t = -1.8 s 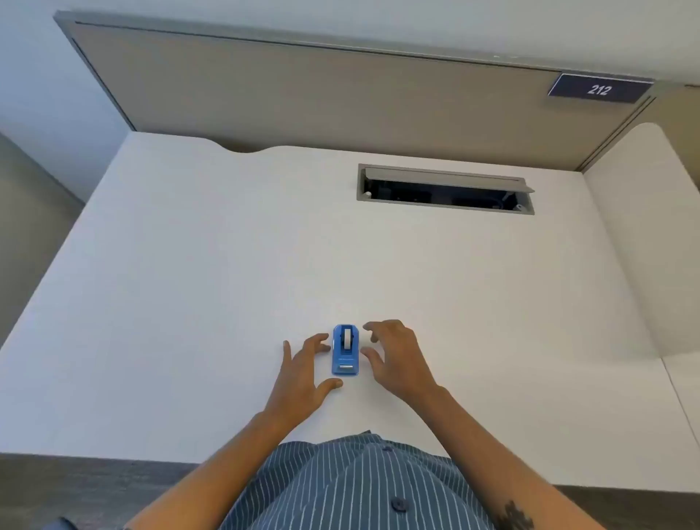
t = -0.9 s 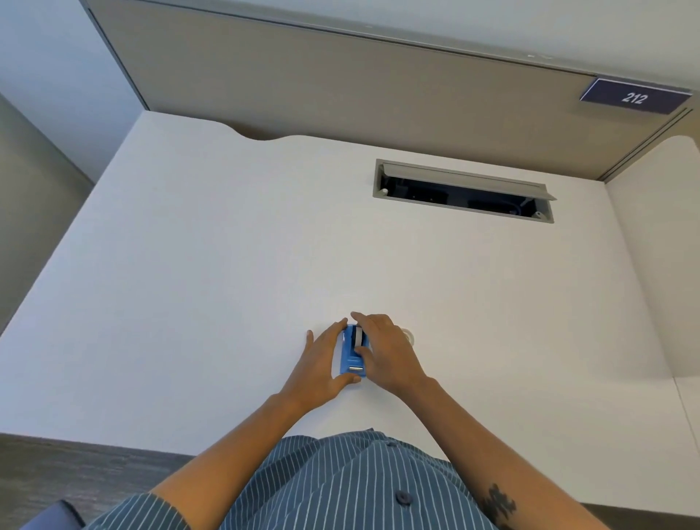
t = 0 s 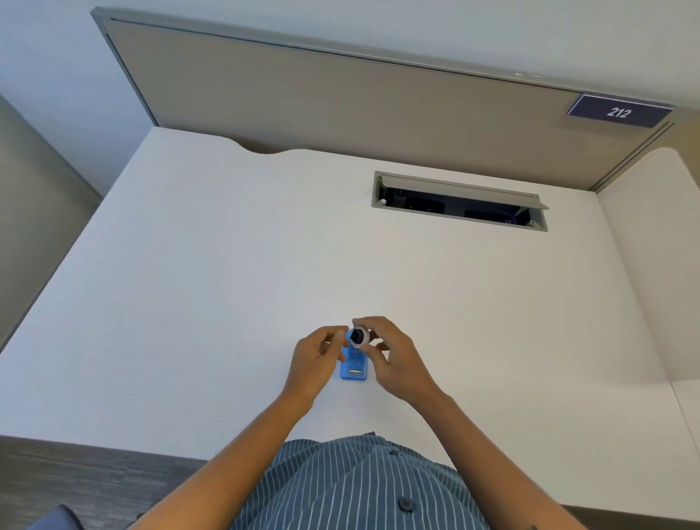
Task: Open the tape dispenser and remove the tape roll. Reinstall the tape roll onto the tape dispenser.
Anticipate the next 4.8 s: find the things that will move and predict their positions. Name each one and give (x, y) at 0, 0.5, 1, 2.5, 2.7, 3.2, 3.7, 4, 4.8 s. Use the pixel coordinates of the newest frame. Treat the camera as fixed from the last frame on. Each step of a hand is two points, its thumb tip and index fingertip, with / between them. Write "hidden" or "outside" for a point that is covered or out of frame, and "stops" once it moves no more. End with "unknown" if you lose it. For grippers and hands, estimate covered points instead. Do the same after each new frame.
thin whitish tape roll: (360, 337) (366, 345) (370, 350) (378, 352) (375, 352) (381, 317) (387, 306) (388, 304) (394, 304)
black tape spindle: (358, 337) (365, 344) (368, 350) (384, 346) (390, 343) (408, 350) (425, 352) (427, 348) (438, 349)
left hand: (341, 332)/(349, 330) (357, 340)/(361, 334) (359, 345)/(364, 343) (369, 347)/(369, 343) (367, 346)/(367, 340) (369, 312)/(370, 306) (379, 301)/(377, 299) (378, 300)/(378, 295) (402, 359)/(416, 333)
right hand: (368, 345)/(356, 322) (371, 342)/(364, 325) (375, 349)/(370, 335) (387, 352)/(384, 339) (391, 351)/(388, 342) (402, 359)/(409, 348) (417, 359)/(425, 345) (419, 353)/(428, 342) (428, 353)/(439, 343)

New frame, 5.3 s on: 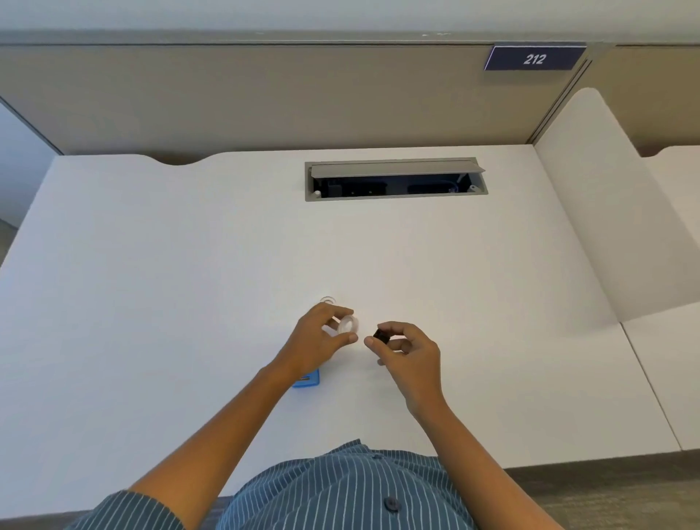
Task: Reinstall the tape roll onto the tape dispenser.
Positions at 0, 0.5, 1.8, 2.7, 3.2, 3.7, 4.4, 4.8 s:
black tape spindle: (382, 337) (357, 325) (347, 325) hidden hidden hidden (298, 346) (290, 345)
thicker whitish tape roll: (348, 326) (336, 320) (338, 325) (339, 334) (341, 334) (337, 338) (299, 347) (288, 344)
left hand: (355, 335)/(351, 314) (337, 323)/(337, 303) (338, 330)/(337, 306) (342, 340)/(343, 314) (341, 338)/(342, 318) (338, 341)/(337, 320) (305, 358)/(298, 335) (282, 349)/(284, 330)
right hand: (368, 341)/(379, 327) (358, 333)/(356, 311) (345, 332)/(348, 314) (349, 336)/(347, 319) (350, 335)/(346, 319) (346, 333)/(342, 322) (298, 354)/(305, 346) (292, 350)/(296, 345)

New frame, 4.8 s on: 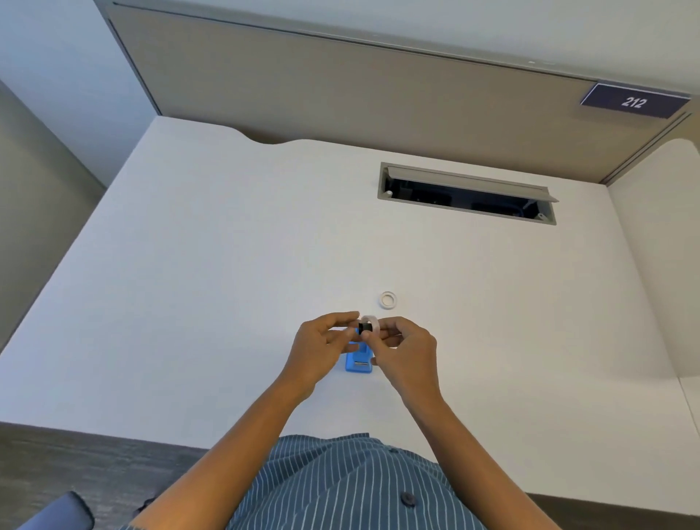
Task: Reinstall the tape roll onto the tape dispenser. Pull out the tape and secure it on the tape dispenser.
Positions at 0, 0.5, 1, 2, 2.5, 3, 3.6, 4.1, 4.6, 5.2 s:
thicker whitish tape roll: (369, 326) (366, 318) (365, 319) (370, 328) (365, 332) stops
left hand: (354, 330)/(357, 313) (358, 318)/(363, 305) (358, 317)/(361, 306) (337, 326)/(339, 311) (349, 360)/(342, 320) (349, 359)/(341, 320) (348, 354)/(344, 319) (354, 354)/(353, 322) (360, 350)/(357, 319) (363, 344)/(361, 323)
right hand: (366, 333)/(372, 329) (363, 320)/(371, 315) (366, 321)/(371, 314) (363, 341)/(367, 310) (360, 344)/(361, 310) (359, 342)/(359, 312) (357, 350)/(359, 322) (366, 343)/(359, 323) (372, 337)/(363, 330) (371, 342)/(367, 338)

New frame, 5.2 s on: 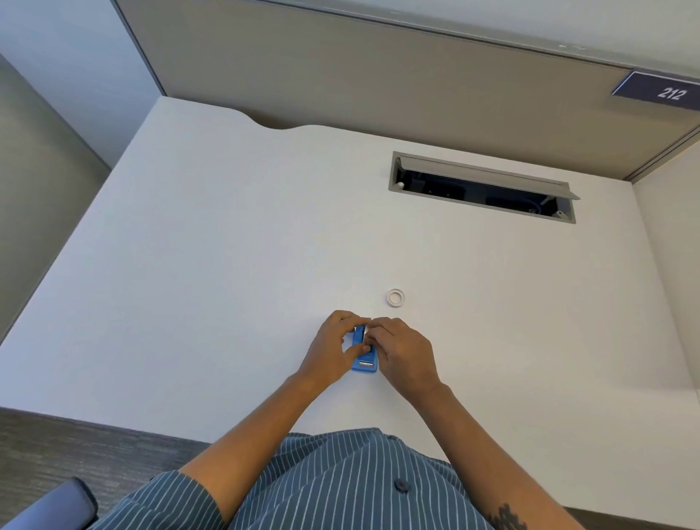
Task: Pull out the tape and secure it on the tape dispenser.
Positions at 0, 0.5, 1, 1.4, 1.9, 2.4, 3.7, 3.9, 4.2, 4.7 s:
left hand: (368, 344)/(367, 322) (368, 352)/(365, 317) (358, 368)/(358, 318) stops
right hand: (377, 342)/(373, 338) (381, 347)/(374, 340) (385, 363)/(375, 353) (385, 365)/(375, 360) (380, 370)/(376, 368) (377, 378)/(375, 377) (376, 395)/(371, 379) (376, 397)/(373, 377) (372, 379)/(373, 386) (371, 368)/(375, 386)

